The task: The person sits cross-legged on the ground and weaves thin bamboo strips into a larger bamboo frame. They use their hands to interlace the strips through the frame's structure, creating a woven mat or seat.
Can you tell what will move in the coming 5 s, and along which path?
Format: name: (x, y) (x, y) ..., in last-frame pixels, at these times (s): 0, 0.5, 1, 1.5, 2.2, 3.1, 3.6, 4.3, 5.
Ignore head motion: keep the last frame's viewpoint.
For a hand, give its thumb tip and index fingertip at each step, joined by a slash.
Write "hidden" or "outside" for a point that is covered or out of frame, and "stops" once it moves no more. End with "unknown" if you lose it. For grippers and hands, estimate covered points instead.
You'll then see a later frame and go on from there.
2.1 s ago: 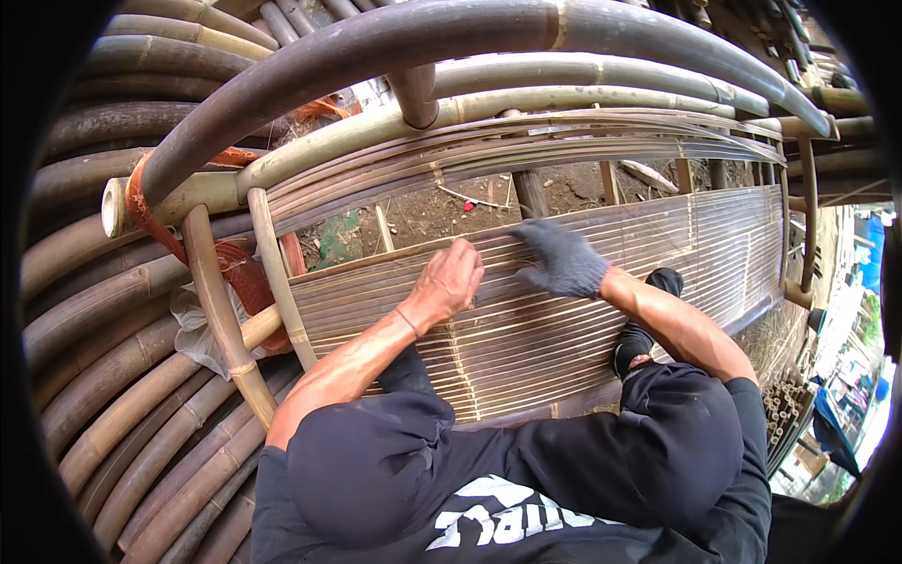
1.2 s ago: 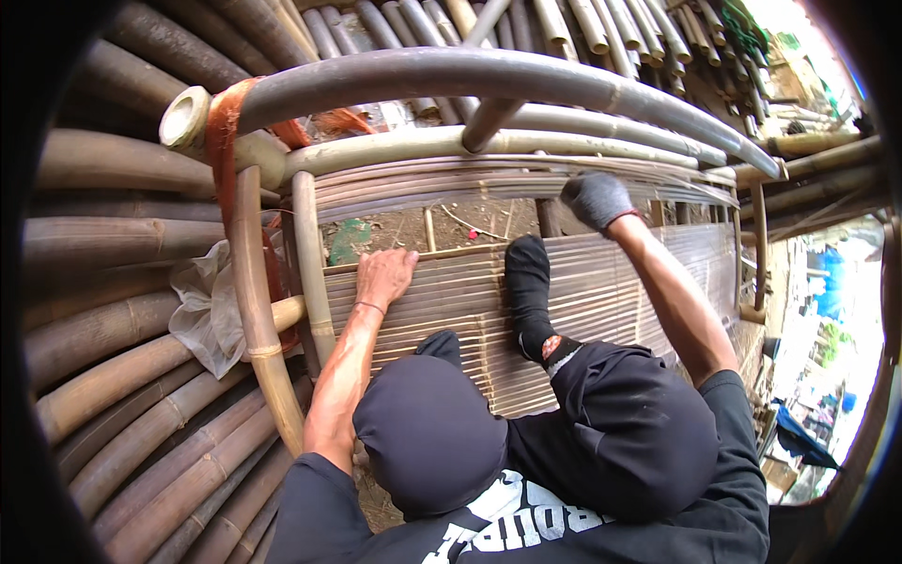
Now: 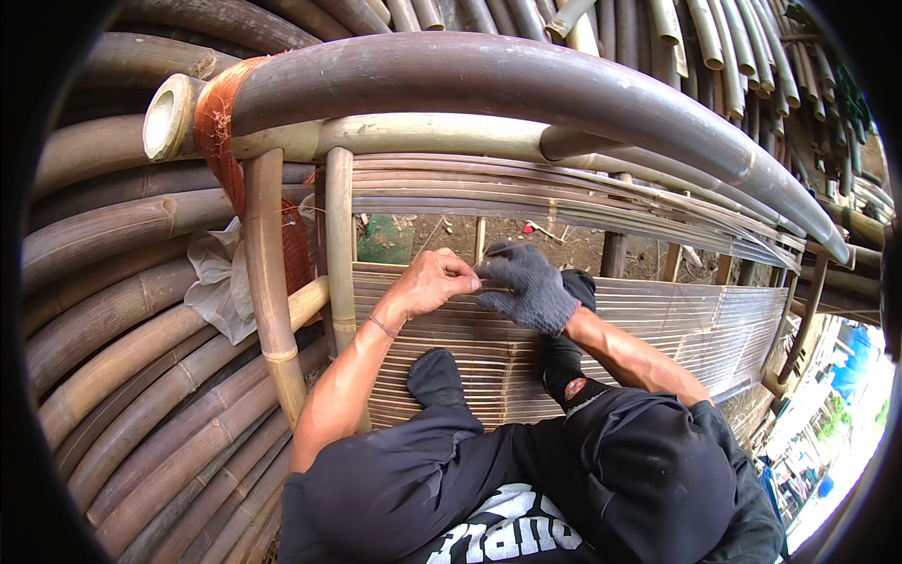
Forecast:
long thin bamboo slat: hidden hidden hidden hidden hidden (586, 222) (599, 256) (603, 246) (596, 268)
thin binding strand: (482, 283) (552, 319) (505, 290) (500, 286) (498, 292) hidden hidden hidden hidden
left hand: (477, 286)/(473, 282) (467, 265)/(462, 267) (475, 267)/(466, 274) (473, 268)/(470, 273) (477, 269)/(465, 268) (422, 234)/(419, 204) (417, 246)/(409, 236) (422, 238)/(405, 243) (419, 243)/(399, 248)
right hand: (491, 291)/(486, 263) (684, 440)/(688, 436) (516, 299)/(536, 285) (515, 296)/(527, 300) (511, 301)/(528, 305) (639, 224)/(628, 231) (657, 255)/(652, 263) (670, 239)/(660, 255) (647, 257)/(649, 270)

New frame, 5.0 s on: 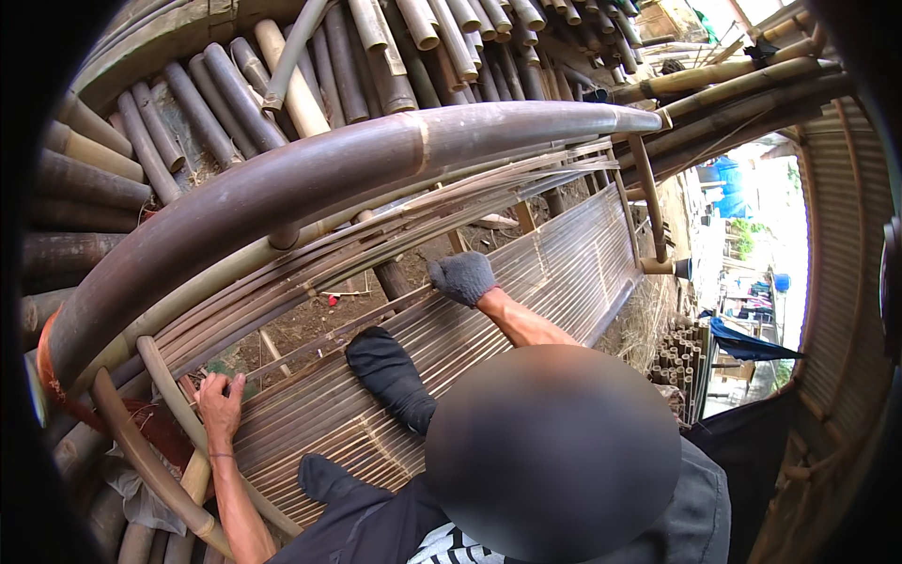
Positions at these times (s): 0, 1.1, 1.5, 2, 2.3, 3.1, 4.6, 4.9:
thin binding strand: hidden (284, 368) (281, 347) (313, 383) (402, 359) (312, 380) (346, 364) (464, 348)
left hand: (240, 378)/(231, 391) (243, 378)/(244, 364) (273, 362)/(270, 349) (294, 386)/(297, 384) (279, 368)/(276, 372) (287, 370)/(285, 365) (284, 369)/(283, 365) (274, 372)/(271, 367)
right hand: (435, 265)/(447, 273) (420, 259)/(422, 257) (295, 359)/(297, 356) (352, 385)/(341, 371) (571, 389)/(570, 379) (317, 370)/(329, 369) (409, 331)/(408, 335) (575, 377)/(576, 376)

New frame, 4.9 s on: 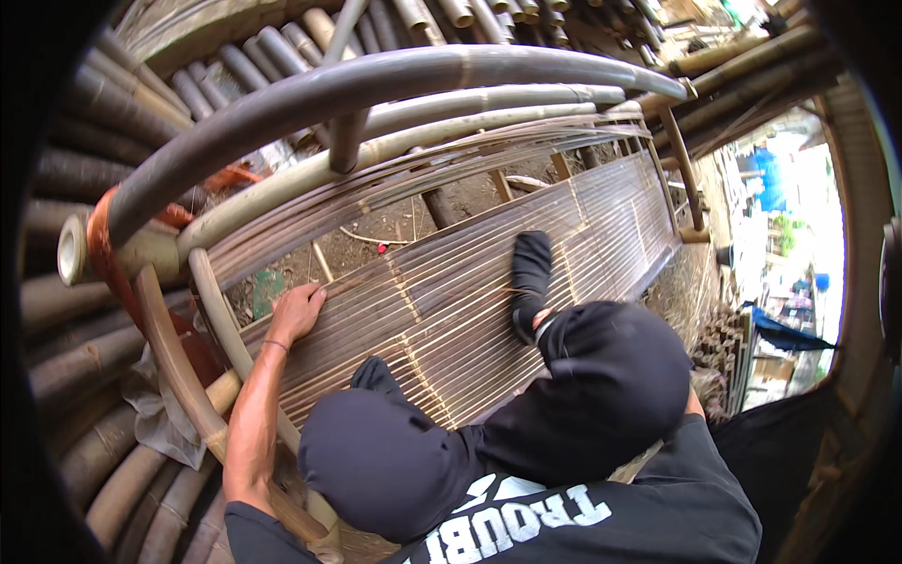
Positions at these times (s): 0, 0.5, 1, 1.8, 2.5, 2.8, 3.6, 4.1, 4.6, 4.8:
long thin bamboo slat: (444, 233) (463, 222) (446, 234) (451, 231) (450, 229) (458, 224) (462, 222) (463, 219) (463, 219) (453, 229)
thin binding strand: hidden (529, 302) (513, 250) (494, 261) (502, 250) (498, 251) (549, 184) (470, 231) (504, 274) (494, 304)
left hand: (321, 291)/(318, 291) (432, 182)/(418, 183) (496, 214)/(486, 218) (501, 229)/(484, 225) (496, 228)/(483, 227) (497, 227)/(485, 227) (483, 221)/(475, 226) (484, 213)/(473, 216) (499, 207)/(485, 211) (494, 220)/(486, 230)
right hand: (616, 323)/(617, 324) (541, 221)/(544, 215) (547, 228)/(541, 241) (519, 238)/(520, 250) (528, 232)/(529, 246) (524, 236)/(525, 250) (596, 144)/(597, 149) (496, 214)/(488, 216) (600, 314)/(601, 320) (618, 330)/(620, 330)

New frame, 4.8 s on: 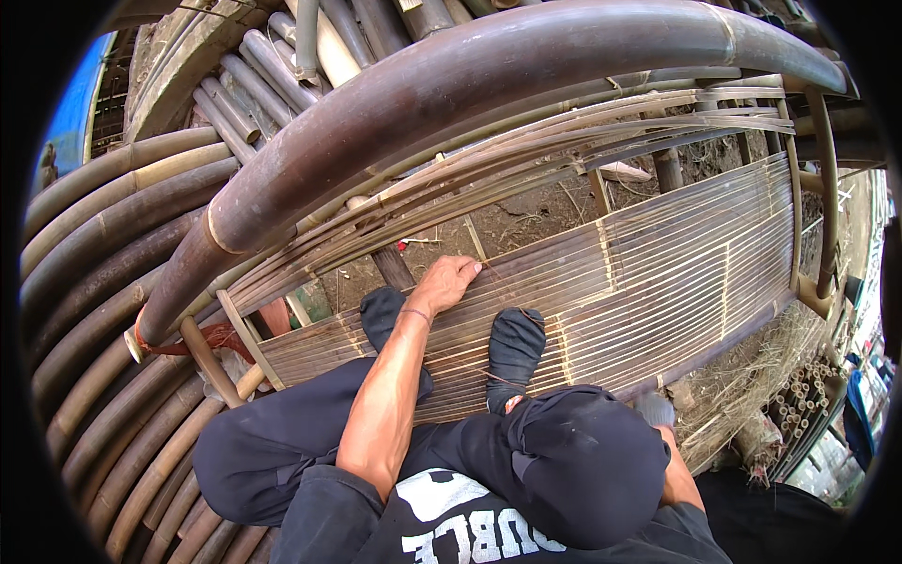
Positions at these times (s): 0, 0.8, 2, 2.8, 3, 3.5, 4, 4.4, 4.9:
thin binding strand: (527, 313) (499, 284) (510, 376) hidden hidden hidden hidden hidden hidden
thin binding strand: hidden hidden hidden (632, 273) (632, 273) (757, 298) (573, 199) (604, 224) (668, 247)
left hand: (478, 266)/(477, 269) (481, 269)/(480, 265) (545, 244)/(539, 222) (595, 265)/(606, 220) (546, 323)/(573, 302) (652, 259)/(659, 236) (571, 205)/(565, 192) (603, 221)/(596, 223) (589, 222)/(577, 224)
right hand: (633, 410)/(640, 407) (509, 284)/(515, 282) (618, 312)/(606, 323) (716, 225)/(721, 201) (712, 224)/(711, 215) (766, 336)/(762, 337) (597, 199)/(592, 195) (622, 224)/(618, 214) (727, 328)/(724, 328)

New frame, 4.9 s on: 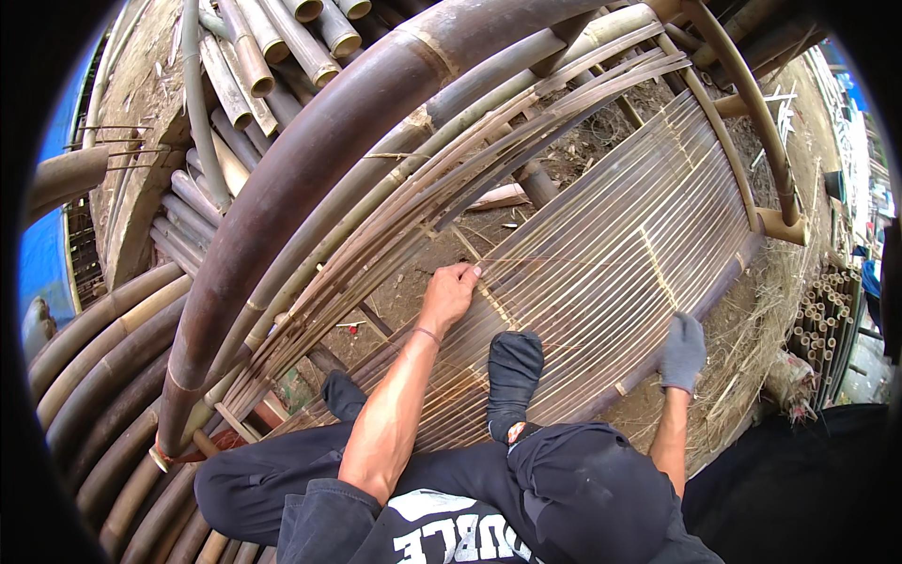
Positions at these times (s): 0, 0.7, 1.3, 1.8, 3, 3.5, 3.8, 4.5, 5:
thin binding strand: (564, 264) (505, 282) (492, 305) (529, 279) hidden hidden hidden hidden hidden
thin binding strand: hidden hidden hidden hidden hidden hidden (673, 140) (666, 151) (608, 137)
left hand: (478, 268)/(473, 272) (496, 285)/(473, 263) (500, 286)/(473, 260) (490, 270)/(477, 265) (509, 50)/(441, 12) (490, 56)/(437, 1) (473, 62)/(425, 2) (656, 159)/(665, 135) (597, 144)/(587, 144)
right hand: (673, 315)/(672, 314) (523, 282)/(529, 280) (504, 320)/(514, 325) (554, 279)/(560, 284) (688, 352)/(689, 353) (747, 246)/(760, 222) (688, 160)/(690, 133) (684, 155)/(682, 170) (641, 104)/(640, 108)

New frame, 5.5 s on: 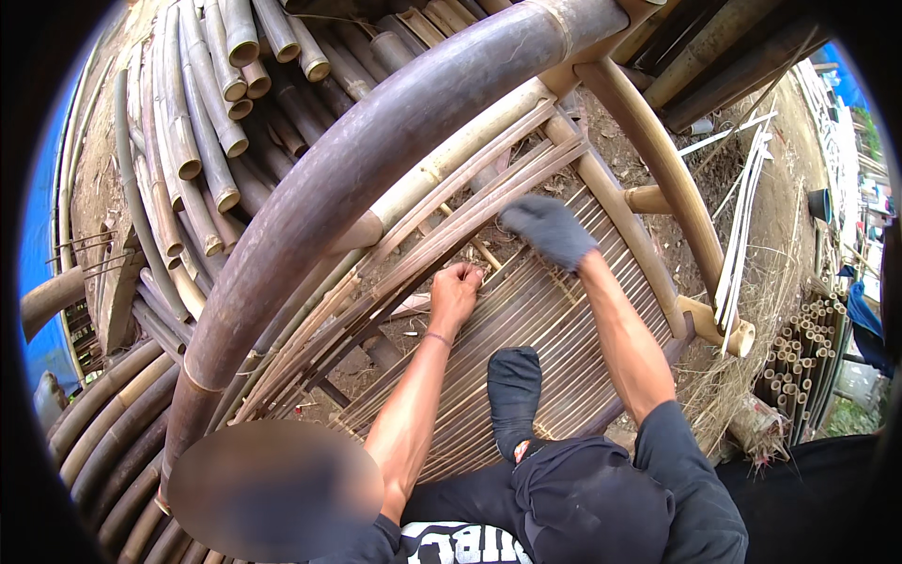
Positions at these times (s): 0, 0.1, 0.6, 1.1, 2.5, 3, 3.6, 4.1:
thin binding strand: (492, 251) (530, 241) (553, 287) (583, 344) (511, 284) (513, 261) (520, 293) hidden
left hand: (480, 272)/(478, 276) (482, 283)/(480, 287) (490, 273)/(483, 266) (482, 279)/(469, 266) (494, 282)/(490, 282) (497, 278)/(496, 285) (495, 277)/(496, 284) (426, 314)/(413, 301)
right hand: (514, 218)/(515, 212) (560, 216)/(567, 192) (617, 345)/(630, 326) (705, 428)/(712, 421) (526, 285)/(533, 281) (534, 252)/(523, 252) (535, 311)/(541, 314) (575, 260)/(585, 266)

